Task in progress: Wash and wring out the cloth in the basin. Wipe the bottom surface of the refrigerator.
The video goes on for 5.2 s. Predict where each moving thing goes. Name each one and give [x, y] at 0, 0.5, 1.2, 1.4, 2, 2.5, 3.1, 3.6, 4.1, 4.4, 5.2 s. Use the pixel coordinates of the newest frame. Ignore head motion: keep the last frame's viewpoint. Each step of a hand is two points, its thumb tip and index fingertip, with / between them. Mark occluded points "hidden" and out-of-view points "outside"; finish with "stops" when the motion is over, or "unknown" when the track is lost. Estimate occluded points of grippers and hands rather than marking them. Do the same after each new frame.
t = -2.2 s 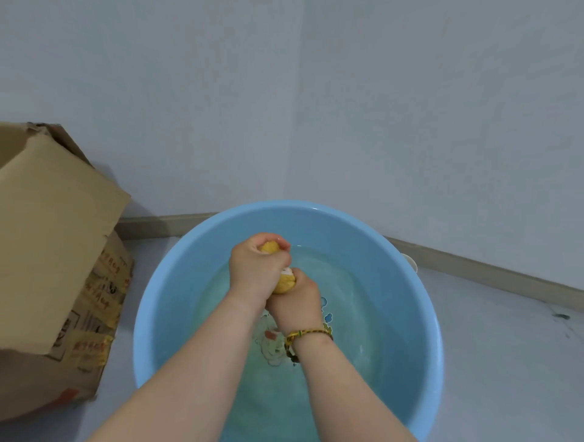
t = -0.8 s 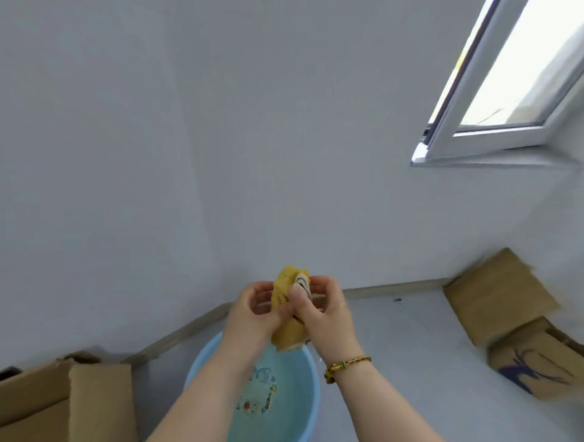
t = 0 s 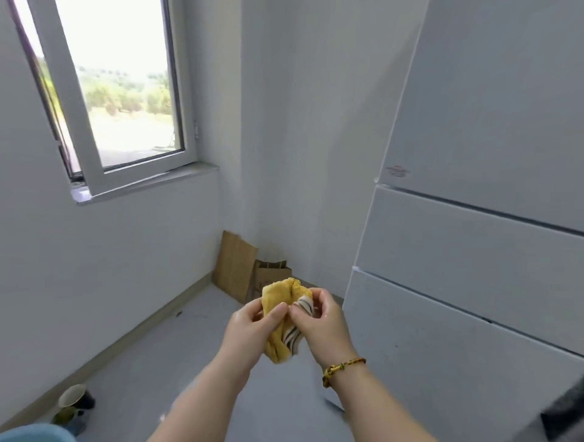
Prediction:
yellow cloth with white trim: [286, 317] [408, 312] [382, 286] [402, 300] [421, 311] [416, 277] [394, 317] [524, 346] [551, 356] [569, 365] [464, 331]
white bottom refrigerator door: [438, 374] [438, 374] [438, 374] [438, 374] [421, 368] [414, 367] [435, 382] [423, 375] [423, 372] [425, 371] [419, 367]
left hand: [287, 300]/[291, 302] [382, 282]/[387, 283] [377, 269]/[386, 282] [360, 276]/[357, 272] [363, 276]/[359, 275] [358, 289]/[358, 282] [358, 311]/[370, 308] [383, 317]/[379, 296] [417, 342]/[417, 307] [416, 344]/[418, 308] [357, 306]/[348, 298]
right hand: [284, 301]/[294, 291] [443, 310]/[442, 305] [378, 298]/[389, 267] [406, 308]/[413, 286] [421, 320]/[434, 296] [420, 280]/[427, 267] [381, 342]/[388, 304] [521, 351]/[525, 328] [551, 365]/[545, 340] [571, 375]/[565, 348] [446, 353]/[455, 318]

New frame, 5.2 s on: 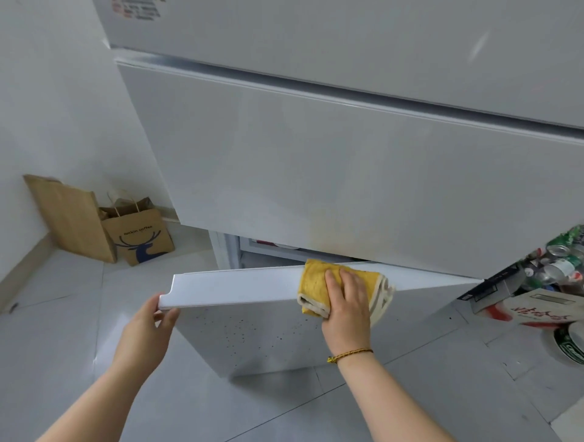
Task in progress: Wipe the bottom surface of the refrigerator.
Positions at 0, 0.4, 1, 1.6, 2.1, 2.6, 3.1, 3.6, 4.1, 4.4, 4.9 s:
yellow cloth with white trim: [339, 289] [306, 280] [287, 270] [282, 260] [343, 263] [354, 269] [222, 252] [218, 259] [248, 264] [252, 280] [295, 278]
white bottom refrigerator door: [297, 326] [290, 312] [275, 303] [276, 314] stops
left hand: [175, 308]/[166, 292] [179, 279]/[183, 272] [185, 234]/[189, 225] [188, 238]/[173, 214] [212, 245]/[195, 219] [209, 253]/[186, 222] [182, 242]/[191, 241] [168, 234]/[194, 237] [190, 293]/[191, 254] [215, 275]/[213, 246] [239, 283]/[237, 252]
right hand: [319, 322]/[327, 276] [296, 307]/[292, 263] [282, 271]/[288, 253] [270, 258]/[291, 246] [321, 259]/[358, 249] [332, 265]/[367, 251] [209, 258]/[204, 236] [208, 264]/[197, 245] [246, 268]/[230, 255] [244, 284]/[233, 269] [263, 279]/[289, 259]

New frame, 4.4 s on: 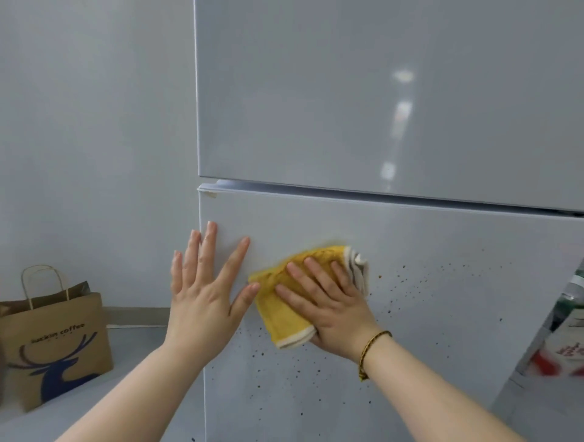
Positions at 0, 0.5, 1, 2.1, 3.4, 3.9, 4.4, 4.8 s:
yellow cloth with white trim: [306, 292] [396, 240] [418, 244] [467, 258] [515, 298] [484, 331] [434, 299] [387, 339]
left hand: [255, 272]/[241, 236] [300, 278]/[285, 233] [314, 283]/[279, 242] [328, 297]/[318, 245] [341, 293]/[301, 252] [337, 296]/[300, 253] [331, 294]/[299, 253] [310, 316]/[289, 260]
right hand: [288, 310]/[275, 272] [338, 265]/[381, 209] [352, 253]/[405, 208] [457, 231]/[487, 228] [526, 276]/[551, 282] [491, 321]/[510, 326] [424, 286]/[450, 277] [364, 325]/[404, 307]

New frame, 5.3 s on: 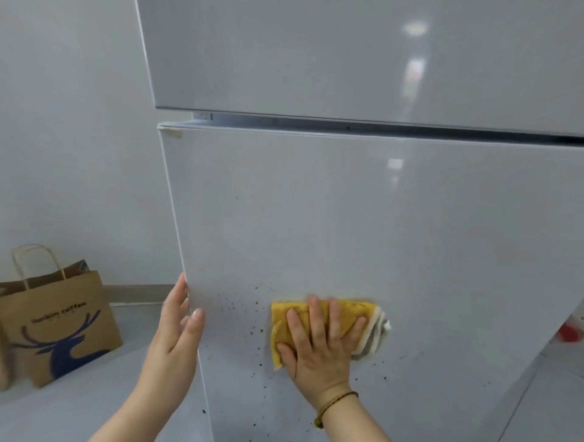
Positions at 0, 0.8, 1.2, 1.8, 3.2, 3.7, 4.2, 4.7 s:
yellow cloth with white trim: [324, 328] [273, 216] [272, 274] [242, 349] [298, 390] [397, 312] [373, 408] [468, 337]
left hand: [199, 305]/[189, 266] [172, 300]/[187, 269] [168, 298]/[185, 270] [162, 303]/[179, 273] [260, 388]/[229, 334] [300, 394]/[284, 352] [311, 394]/[289, 351] [365, 394]/[350, 351]
right hand: [278, 332]/[292, 296] [214, 228]/[221, 190] [243, 298]/[225, 257] [230, 358]/[200, 337] [294, 394]/[277, 384] [388, 325]/[389, 301] [375, 406]/[351, 405] [455, 347]/[462, 328]

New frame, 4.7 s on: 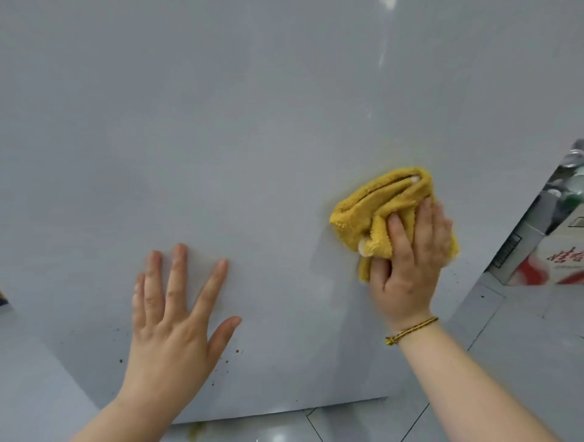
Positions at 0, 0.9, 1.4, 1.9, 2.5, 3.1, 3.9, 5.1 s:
yellow cloth with white trim: [392, 221] [432, 322] [393, 254] [301, 302] [105, 349] [81, 320] [180, 349] [259, 402]
left hand: [240, 305]/[225, 249] [287, 324]/[277, 269] [230, 316]/[200, 271] [107, 318]/[58, 270] outside outside [92, 371]/[84, 319] [203, 396]/[207, 344]
right hand: [376, 239]/[383, 205] [426, 316]/[447, 317] [373, 260]/[398, 237] [292, 315]/[283, 290] [95, 367]/[64, 348] [77, 332]/[36, 312] [196, 356]/[148, 346] [272, 405]/[240, 397]

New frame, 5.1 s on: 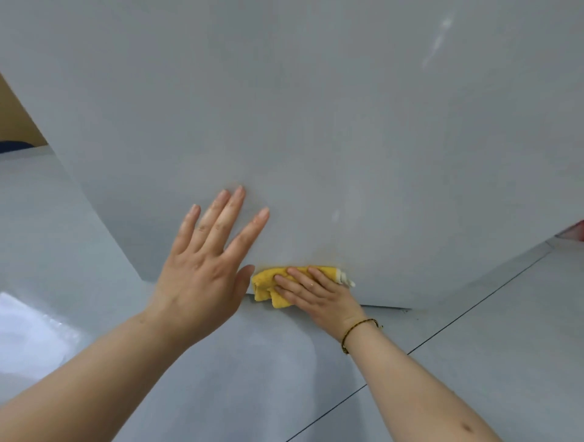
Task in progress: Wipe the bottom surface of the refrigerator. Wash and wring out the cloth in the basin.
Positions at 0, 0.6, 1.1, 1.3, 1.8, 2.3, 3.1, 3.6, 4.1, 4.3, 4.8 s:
yellow cloth with white trim: [297, 283] [379, 288] [457, 281] [523, 269] [300, 279] hidden hidden hidden hidden hidden hidden
left hand: [249, 257]/[259, 201] [278, 262]/[290, 213] [304, 266]/[289, 222] [292, 261]/[282, 223] [273, 193]/[285, 200] unknown
right hand: [308, 289]/[277, 274] [350, 293]/[402, 284] [438, 262]/[451, 264] [506, 275]/[518, 268] [341, 312]/[300, 273] unknown

